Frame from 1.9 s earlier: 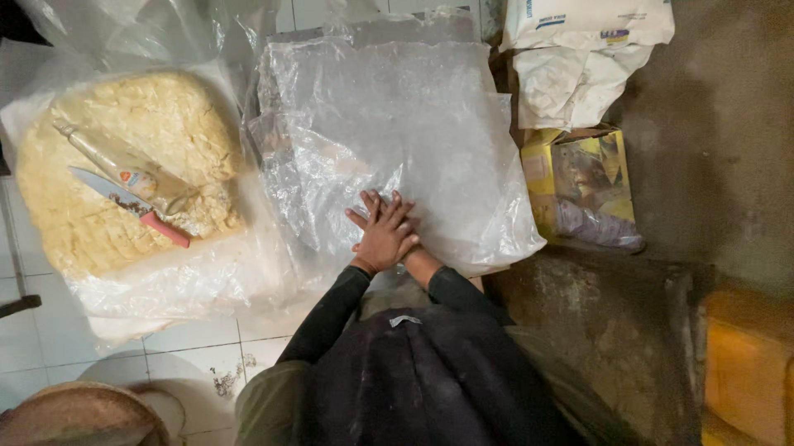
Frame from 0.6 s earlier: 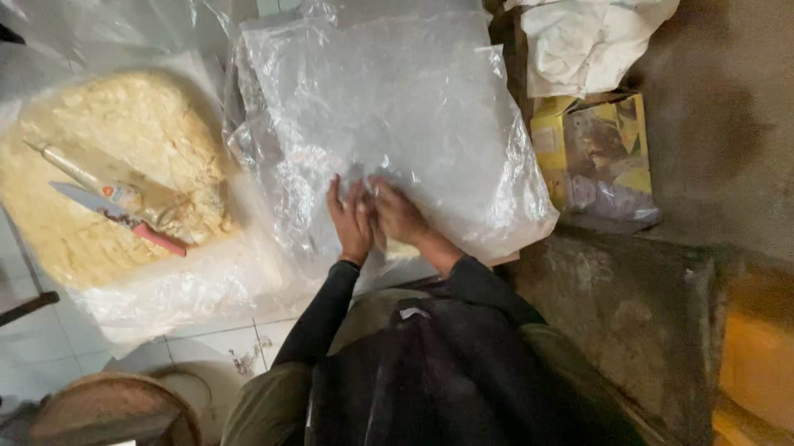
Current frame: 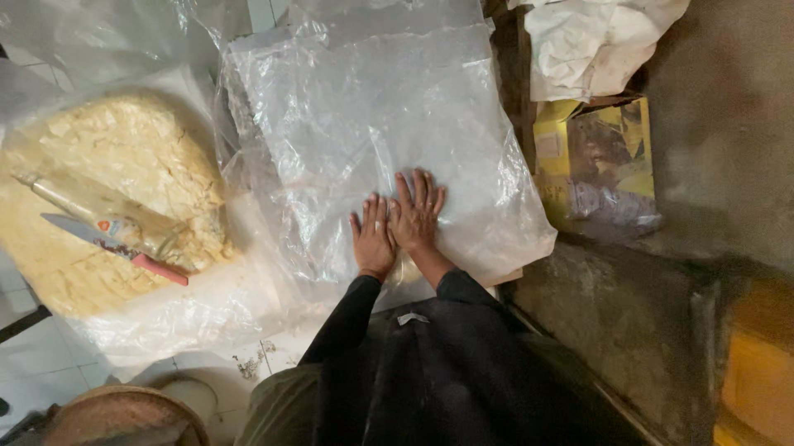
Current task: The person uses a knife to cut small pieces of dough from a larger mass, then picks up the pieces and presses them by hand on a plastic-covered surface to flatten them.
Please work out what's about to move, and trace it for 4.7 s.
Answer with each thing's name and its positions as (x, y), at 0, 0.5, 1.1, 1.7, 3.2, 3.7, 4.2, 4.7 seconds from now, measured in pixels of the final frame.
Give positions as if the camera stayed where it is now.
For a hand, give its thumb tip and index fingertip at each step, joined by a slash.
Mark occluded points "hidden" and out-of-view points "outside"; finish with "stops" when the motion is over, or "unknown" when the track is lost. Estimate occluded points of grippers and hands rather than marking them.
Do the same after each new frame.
small piece of dough: (402, 260) (406, 256) (401, 269) (396, 283) (402, 253) stops
left hand: (388, 225)/(381, 200) (391, 228)/(386, 204) (391, 251)/(368, 224) (357, 248)/(367, 225) (376, 250)/(365, 242) (387, 240)/(377, 215) (393, 239)/(387, 207) (412, 262)/(407, 228)
right hand: (392, 202)/(400, 175) (391, 200)/(399, 175) (384, 254)/(375, 227) (377, 259)/(375, 226) (434, 231)/(436, 225) (460, 206)/(489, 182) (518, 216)/(524, 215) (518, 241)/(536, 234)

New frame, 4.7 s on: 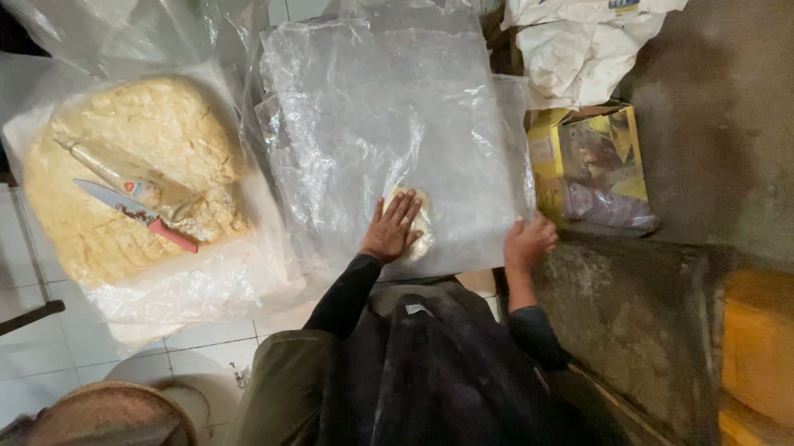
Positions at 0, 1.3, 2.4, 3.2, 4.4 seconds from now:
clear plastic sheet: (397, 161) (394, 162) (398, 157) (401, 146) (405, 161)
left hand: (420, 233)/(417, 200) (394, 205)/(384, 185) (337, 224)/(361, 213) (351, 217)/(357, 210) (392, 227)/(386, 200)
right hand: (520, 220)/(538, 212) (413, 212)/(423, 186) (374, 259)/(367, 229) (344, 200)/(339, 164) (377, 162)/(384, 126)

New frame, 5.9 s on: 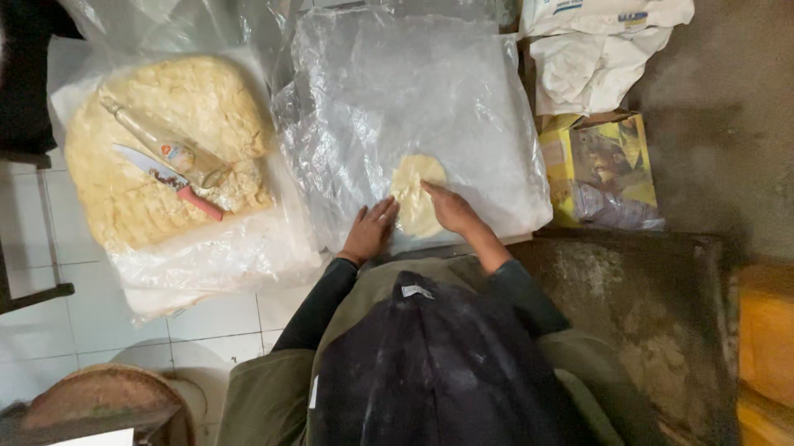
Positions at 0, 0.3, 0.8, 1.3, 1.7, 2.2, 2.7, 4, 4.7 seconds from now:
clear glass bottle: (164, 140) (164, 140) (164, 140) (164, 140) (164, 140) (164, 140) (152, 153) (442, 217) (439, 179)
left hand: (390, 227)/(396, 203) (391, 239)/(403, 218) (403, 231)/(395, 203) (405, 212)/(395, 181) (402, 206)/(397, 182) (184, 167)/(138, 173) (182, 154)/(143, 168) (401, 259)/(413, 240) (419, 267)/(424, 237)
right hand: (433, 203)/(418, 189) (450, 239)/(432, 223) (446, 222)/(442, 195) (455, 199)/(449, 180) (442, 189)/(439, 167) (407, 215)/(412, 193) (409, 215)/(420, 185) (404, 233)/(408, 198) (398, 195)/(398, 163)

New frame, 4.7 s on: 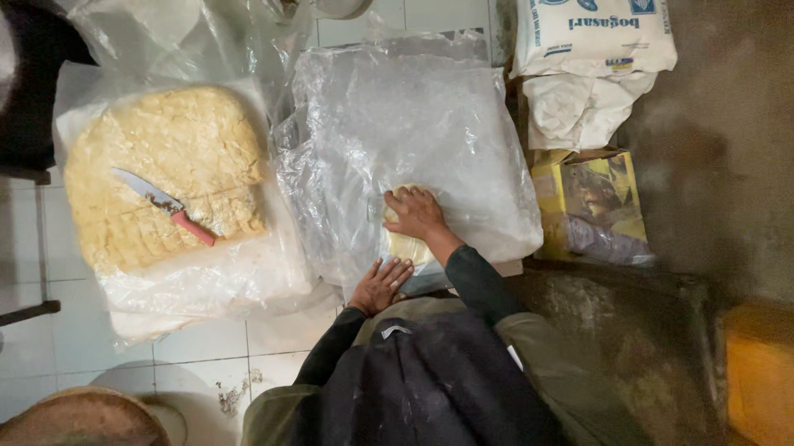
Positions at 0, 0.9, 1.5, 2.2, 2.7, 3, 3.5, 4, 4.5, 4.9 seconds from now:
clear glass bottle: (428, 208) (425, 191) (422, 167) (413, 173) (413, 162) (411, 182) (422, 162) (407, 226) (407, 140) (418, 204)
small piece of dough: (408, 229) (401, 219) (399, 205) (395, 197) (393, 195) (394, 188) (392, 188) (395, 186) (386, 172) (395, 175)
left hand: (406, 295)/(412, 265) (391, 297)/(406, 266) (389, 277)/(403, 256) (385, 280)/(403, 253) (383, 270)/(400, 252) (379, 271)/(396, 249) (385, 270)/(399, 248) (387, 290)/(398, 260) (386, 284)/(401, 251) (387, 272)/(402, 251)
right hand: (387, 223)/(388, 192) (385, 205)/(388, 175) (381, 183)/(386, 151) (372, 191)/(375, 161) (375, 179)/(379, 146) (373, 199)/(376, 168) (383, 178)/(390, 146) (373, 244)/(370, 216) (370, 157)/(378, 126) (383, 219)/(388, 189)

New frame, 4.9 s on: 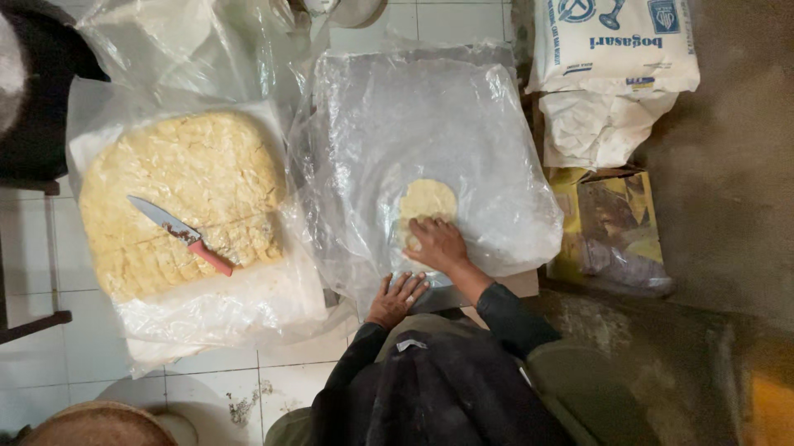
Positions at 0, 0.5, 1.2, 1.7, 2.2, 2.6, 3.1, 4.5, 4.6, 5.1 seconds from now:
clear glass bottle: (447, 239) (469, 187) (518, 293) (525, 276) (483, 256) (483, 247) (565, 355) (443, 302) (433, 315) (510, 363)
clear plastic sheet: (424, 171) (424, 171) (427, 179) (424, 194) (427, 205) (424, 216) (440, 252) (445, 270) (435, 267) (435, 266)
left hand: (410, 299)/(425, 280) (418, 313)/(426, 279) (331, 239)/(332, 228) (411, 327)/(417, 324) (390, 335)/(388, 330) (383, 343)/(383, 329) (333, 268)/(325, 260) (345, 235)/(298, 211) (384, 263)/(369, 215) (396, 271)/(394, 228)
right hand: (408, 251)/(413, 220) (430, 187)/(447, 156) (527, 253)/(523, 253) (538, 240)/(519, 236) (480, 221)/(474, 212) (490, 206)/(482, 202) (592, 322)/(573, 300) (419, 306)/(402, 280) (412, 325)/(394, 295) (485, 344)/(486, 300)

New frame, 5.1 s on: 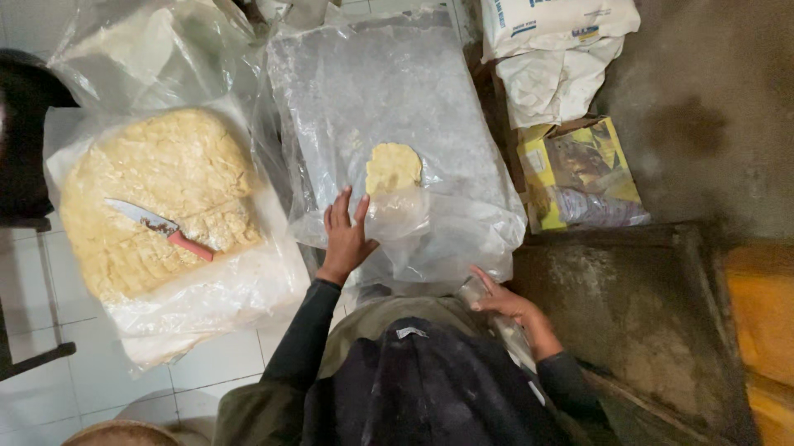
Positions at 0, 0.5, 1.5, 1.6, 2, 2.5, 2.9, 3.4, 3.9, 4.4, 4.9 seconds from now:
clear glass bottle: (500, 322) (499, 289) (446, 282) (440, 284) (498, 254) (465, 167) (446, 193) (412, 226) (408, 151) (407, 210) (398, 153)
clear plastic sheet: (416, 235) (429, 246) (431, 216) (433, 208) (402, 182) (393, 184) (399, 188) stops
left hand: (377, 242)/(366, 196) (371, 292)/(372, 272) (391, 141)/(385, 106) (399, 124)/(374, 89) (330, 115)/(315, 85) (273, 135)/(247, 113) (390, 229)/(396, 205) (388, 269)/(388, 248) (387, 265)/(390, 241) (384, 268)/(387, 244) (382, 262)/(385, 237)
right hand: (474, 307)/(472, 266) (487, 269)/(521, 238) (434, 293)/(416, 234) (428, 295)/(409, 235) (473, 222)/(503, 184) (436, 138)/(473, 97) (423, 185)/(447, 141) (372, 240)/(369, 211) (365, 167)/(370, 137) (369, 226)/(368, 198) (357, 167)/(362, 133)

